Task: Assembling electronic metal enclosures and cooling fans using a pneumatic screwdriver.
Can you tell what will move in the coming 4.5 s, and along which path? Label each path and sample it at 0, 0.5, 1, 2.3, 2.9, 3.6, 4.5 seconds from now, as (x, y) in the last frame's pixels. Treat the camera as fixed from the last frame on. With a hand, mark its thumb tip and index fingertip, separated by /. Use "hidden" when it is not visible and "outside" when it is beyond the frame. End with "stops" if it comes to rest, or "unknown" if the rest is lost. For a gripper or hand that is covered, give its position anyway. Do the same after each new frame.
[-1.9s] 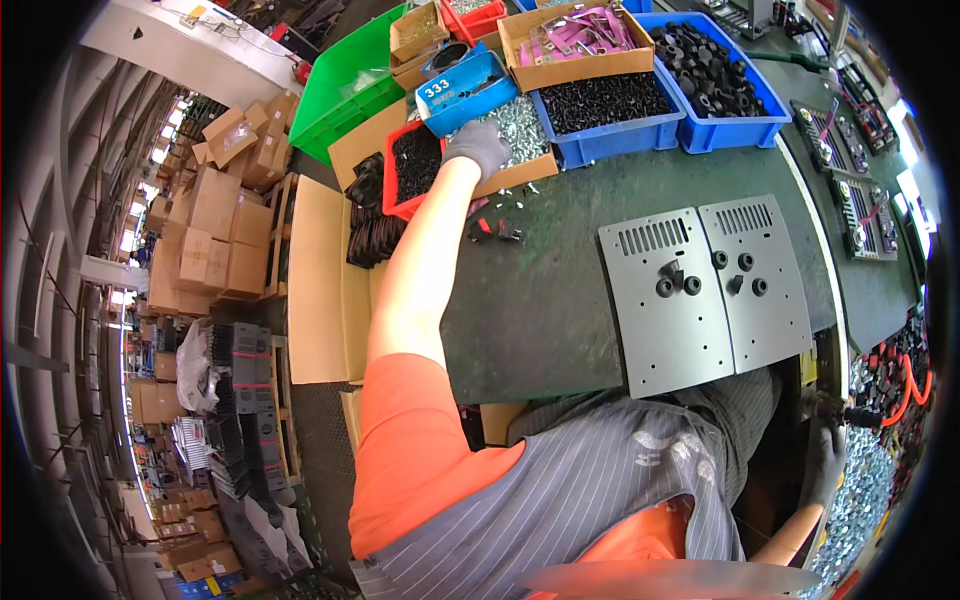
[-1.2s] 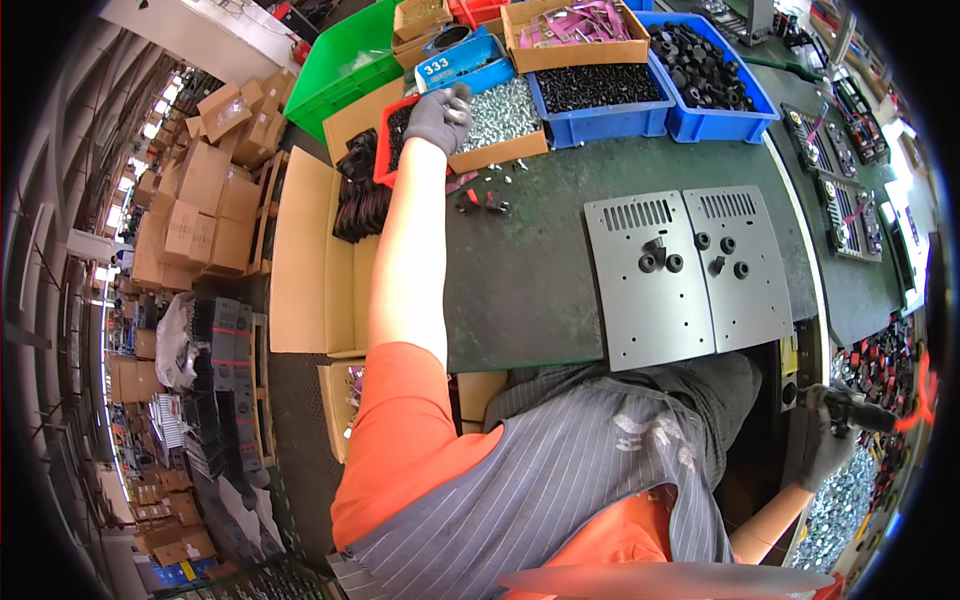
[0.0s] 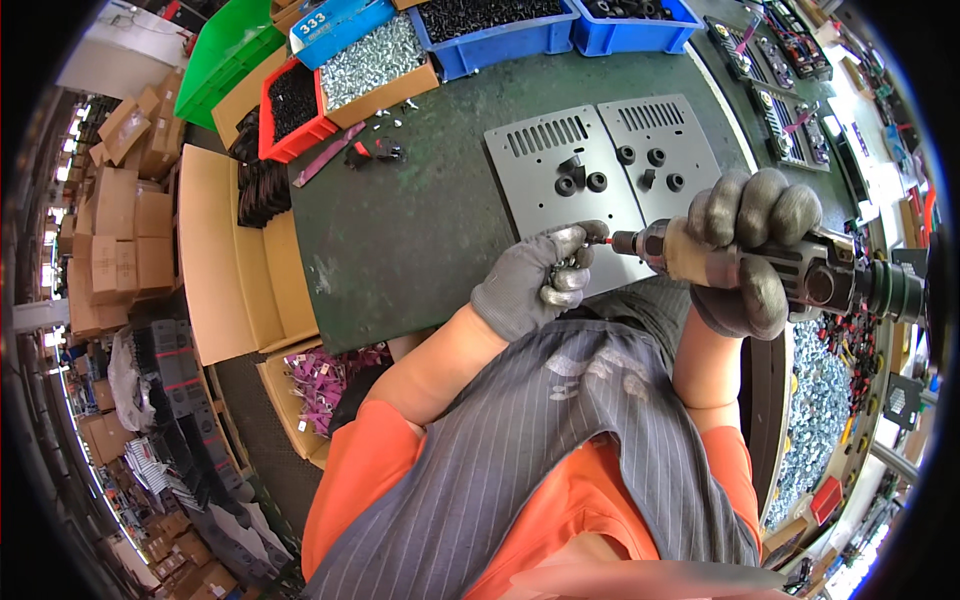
pneumatic screwdriver: (758, 262) (768, 228) (757, 181) (482, 33) (739, 169) (761, 229) (734, 79)
black rubber foot: (569, 167) (569, 167) (556, 153) (509, 143) stops
black rubber foot: (579, 175) (579, 175) (579, 175) (579, 175) (579, 175) (579, 175) (581, 129)
handful of silver screws: (567, 261) (556, 217) (537, 144) hidden (539, 224) (577, 262) (570, 128)
left hand: (569, 232)/(598, 234) (576, 198)/(596, 202) (549, 154)/(555, 135) (519, 152)/(504, 138) (542, 189)/(567, 180) (580, 215)/(603, 253) (574, 141)/(568, 123)
right hand: (754, 283)/(782, 242) (806, 227)/(807, 178) (774, 167)/(773, 117) (452, 69)/(454, 49) (723, 172)/(719, 110) (752, 235)/(758, 185) (693, 76)/(697, 50)

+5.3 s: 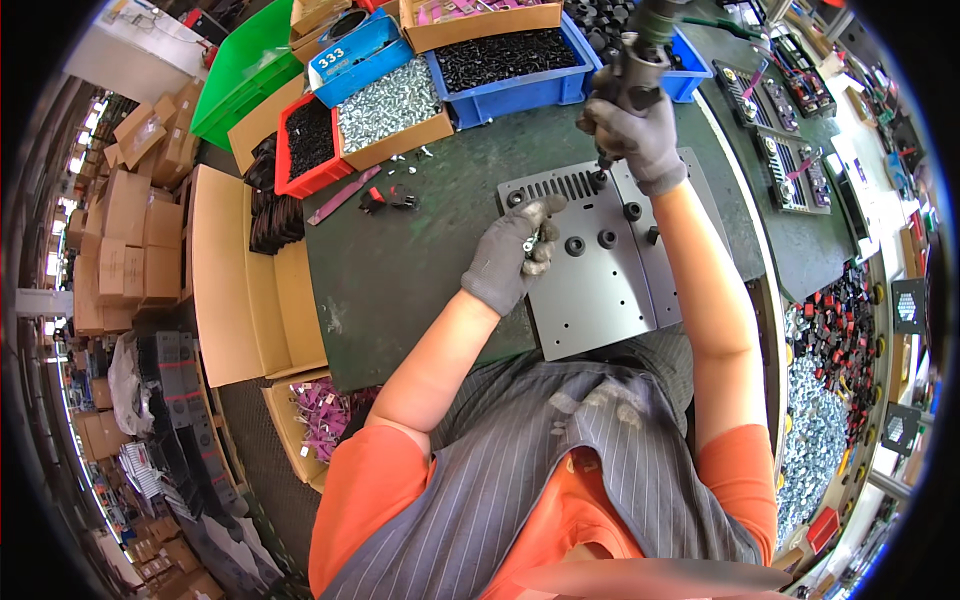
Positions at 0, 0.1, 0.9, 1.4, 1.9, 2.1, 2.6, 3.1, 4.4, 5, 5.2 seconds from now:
pneumatic screwdriver: (634, 82) (682, 99) (791, 282) (767, 162) (670, 82) (673, 86) (776, 180) (804, 300) (731, 96) (792, 123) (811, 218)
black rubber foot: (633, 211) (633, 211) (633, 211) (618, 166) (630, 169) stops
black rubber foot: (662, 213) (662, 213) (662, 213) (662, 213) (662, 213) (662, 213) (662, 213) (662, 213) (684, 163) (693, 166) (693, 166)
handful of silver screws: (531, 244) (533, 244) (613, 303) (587, 251) (562, 207) (553, 192) (563, 241) (626, 288) hidden (572, 195) (605, 254)
left hand: (538, 208)/(558, 204) (542, 206)/(561, 203) (625, 261)/(653, 273) (621, 181)/(611, 163) (612, 169)/(604, 151) (564, 166)/(577, 162) (573, 199)/(586, 206) (634, 253)/(655, 265) (680, 174)/(672, 156) (576, 165)/(595, 156) (605, 224)/(626, 227)
right hand: (594, 101)/(598, 72) (626, 116)/(628, 81) (806, 291)/(799, 237) (748, 153)/(741, 130) (630, 89)/(635, 84) (632, 93)/(632, 85) (758, 178)/(746, 124) (798, 317)/(800, 267) (700, 98)/(706, 83) (759, 114)/(761, 92) (804, 213)/(801, 163)

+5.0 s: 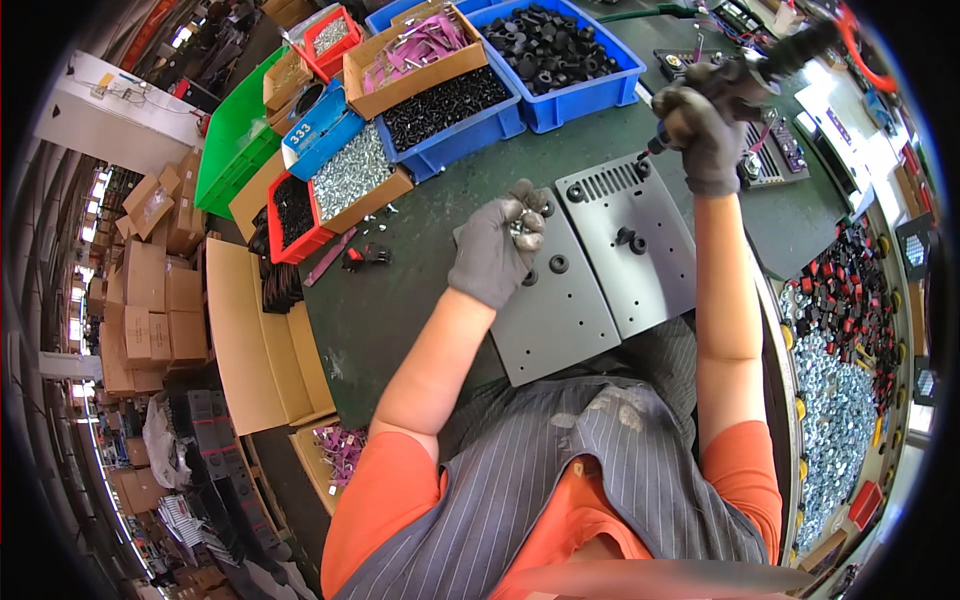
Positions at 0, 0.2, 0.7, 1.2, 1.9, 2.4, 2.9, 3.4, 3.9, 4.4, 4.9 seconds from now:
pneumatic screwdriver: (723, 93) (749, 191) (738, 328) (723, 346) (805, 283) (792, 248) (770, 233) (781, 320) (781, 321) (792, 320) (734, 285)
black rubber foot: (622, 237) (622, 237) (622, 237) (622, 237) (622, 237) (622, 237) (622, 237) (622, 237) (622, 237) (628, 256) (630, 319)
black rubber foot: (638, 244) (638, 244) (638, 244) (638, 244) (678, 267) (705, 284) (701, 290) (701, 290) (701, 290) (701, 290) hidden
handful of silver screws: (519, 226) (557, 277) (569, 332) (590, 326) hidden hidden (620, 273) (607, 327) (617, 337) hidden hidden
left hand: (517, 198)/(535, 184) (552, 248)/(573, 246) (580, 290)/(605, 289) (591, 299)/(617, 299) (638, 249)/(635, 224) (707, 293)/(696, 281) (638, 240)/(653, 234) (612, 289)/(635, 286) (626, 301)/(645, 302) (629, 270)/(623, 248) (632, 329)/(627, 307)
right hand: (684, 96)/(684, 71) (738, 189)/(726, 135) (731, 339)/(731, 272) (712, 355)/(724, 304) (811, 273)/(800, 244) (765, 244)/(774, 214) (733, 235)/(740, 202) (771, 316)/(785, 256) (799, 327)/(792, 270) (801, 323)/(796, 270) (692, 291)/(703, 242)

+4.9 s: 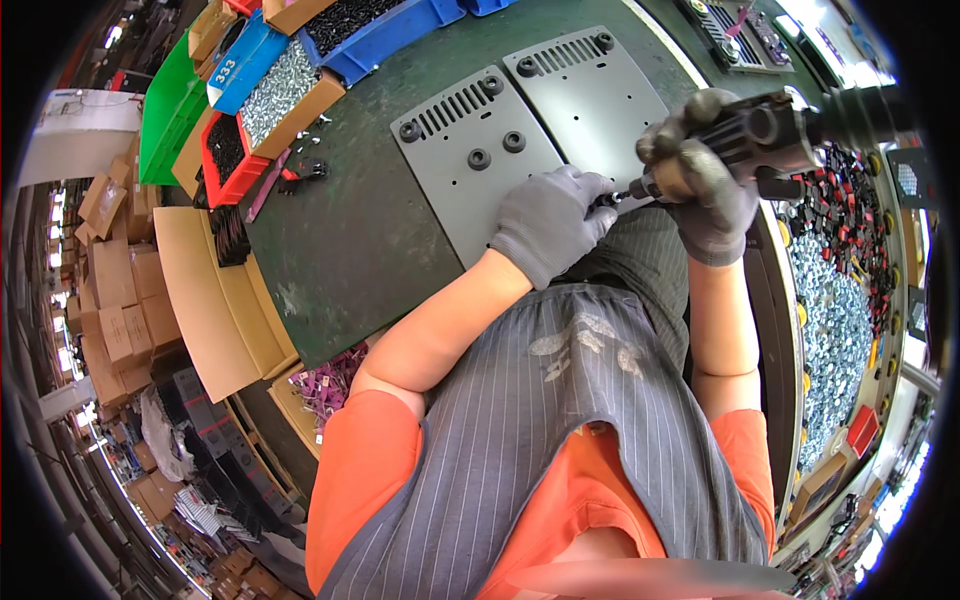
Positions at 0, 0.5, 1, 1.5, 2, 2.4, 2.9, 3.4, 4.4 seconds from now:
pneumatic screwdriver: (732, 147) (668, 111) (733, 151) (713, 166) (743, 168) (734, 192) (656, 149) (708, 173) (705, 216)
black rubber foot: (513, 142) (513, 142) (513, 142) (513, 142) (513, 142) (571, 224) (583, 216) (565, 220) (565, 220)
handful of silver screws: hidden hidden (518, 206) (525, 207) hidden hidden hidden (484, 222) (540, 236)
left hand: (610, 214)/(601, 190) (609, 197)/(581, 170) (519, 166)/(539, 150) (511, 169)/(538, 176) (542, 163)/(528, 137) (574, 229)/(575, 203) (560, 206)/(542, 174) (494, 165)/(520, 175) (525, 201)/(524, 263)
right hand: (681, 153)/(686, 97) (613, 154)/(606, 95) (734, 168)/(705, 67) (714, 195)/(693, 92) (765, 166)/(727, 97) (714, 198)/(710, 130) (580, 189)/(585, 156) (686, 168)/(677, 75) (761, 261)/(731, 157)

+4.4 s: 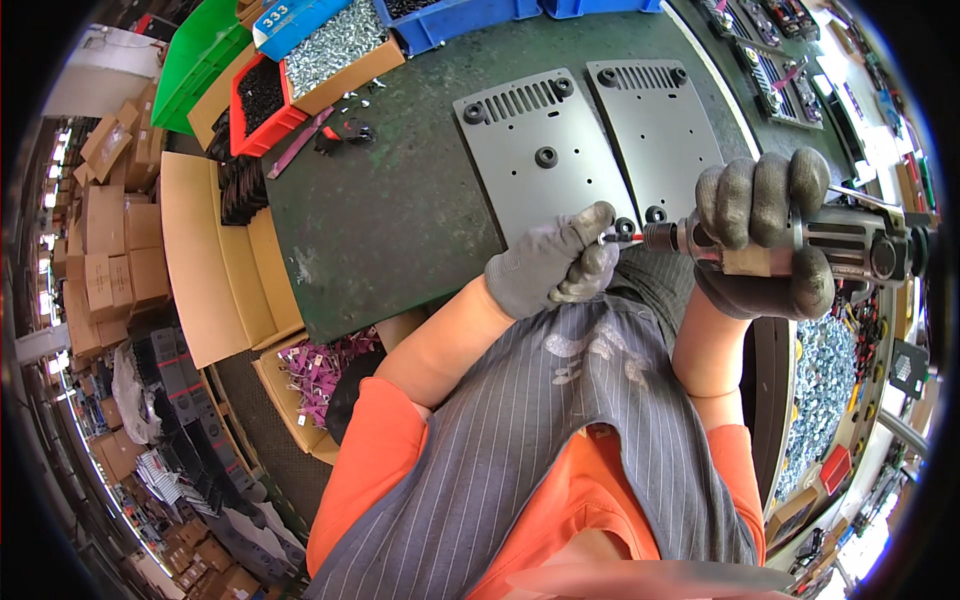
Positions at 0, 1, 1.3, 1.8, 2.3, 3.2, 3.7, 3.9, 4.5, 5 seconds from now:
pneumatic screwdriver: (780, 244) (617, 196) (598, 168) (692, 264) (554, 232) (553, 207) (552, 206) (556, 205) (592, 222) (608, 239)
black rubber foot: (546, 157) (533, 258) (534, 255) hidden hidden (534, 258) stops
small black screws: hidden hidden hidden hidden hidden hidden (257, 99) (244, 105) (383, 119) (250, 101)
left hand: (598, 202)/(582, 262) (542, 274)/(522, 246) (546, 272)/(514, 256) (530, 269)/(561, 261) (526, 187)/(521, 188) (276, 98)/(262, 92) (262, 95)/(261, 96) (237, 97)/(246, 95) (374, 105)/(386, 90) (250, 86)/(254, 85)
right hand: (817, 286)/(805, 203) (549, 231)/(558, 172) (527, 232)/(526, 184) (579, 303)/(606, 211) (565, 256)/(526, 239) (551, 262)/(539, 208) (553, 260)/(544, 210) (554, 257)/(547, 208) (594, 279)/(571, 219) (613, 301)/(601, 250)

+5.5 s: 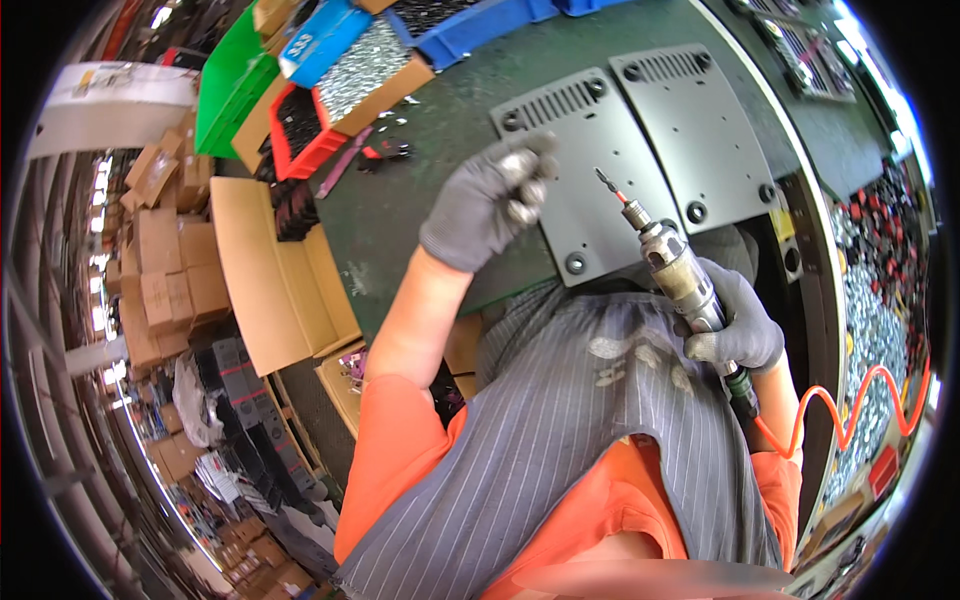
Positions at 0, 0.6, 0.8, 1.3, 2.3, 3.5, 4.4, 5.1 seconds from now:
pneumatic screwdriver: (687, 288) (725, 339) (729, 343) (725, 342) (716, 333) (683, 328) (751, 308) (743, 315)
gray vented metal panel: (588, 174) (588, 174) (588, 174) (588, 174) (588, 174) (588, 174) (600, 160) (604, 113)
black rubber foot: hidden (665, 230) (665, 230) (665, 230) (665, 230) (665, 230) (645, 190) (660, 134)
small black screws: (525, 174) (661, 208) (677, 214) (692, 219) (594, 179) (612, 229) hidden hidden
left hand: (510, 155)/(535, 139) (658, 174)/(663, 206) (676, 183)/(676, 211) (687, 195)/(688, 190) (587, 150)/(613, 141) (610, 203)/(616, 220) (616, 270)/(583, 236) (629, 211)/(601, 183)
right hand: (689, 354)/(670, 280) (721, 408)/(705, 326) (727, 411)/(705, 333) (720, 403)/(715, 330) (706, 374)/(712, 317) (682, 389)/(669, 311) (748, 375)/(730, 293) (743, 384)/(721, 303)

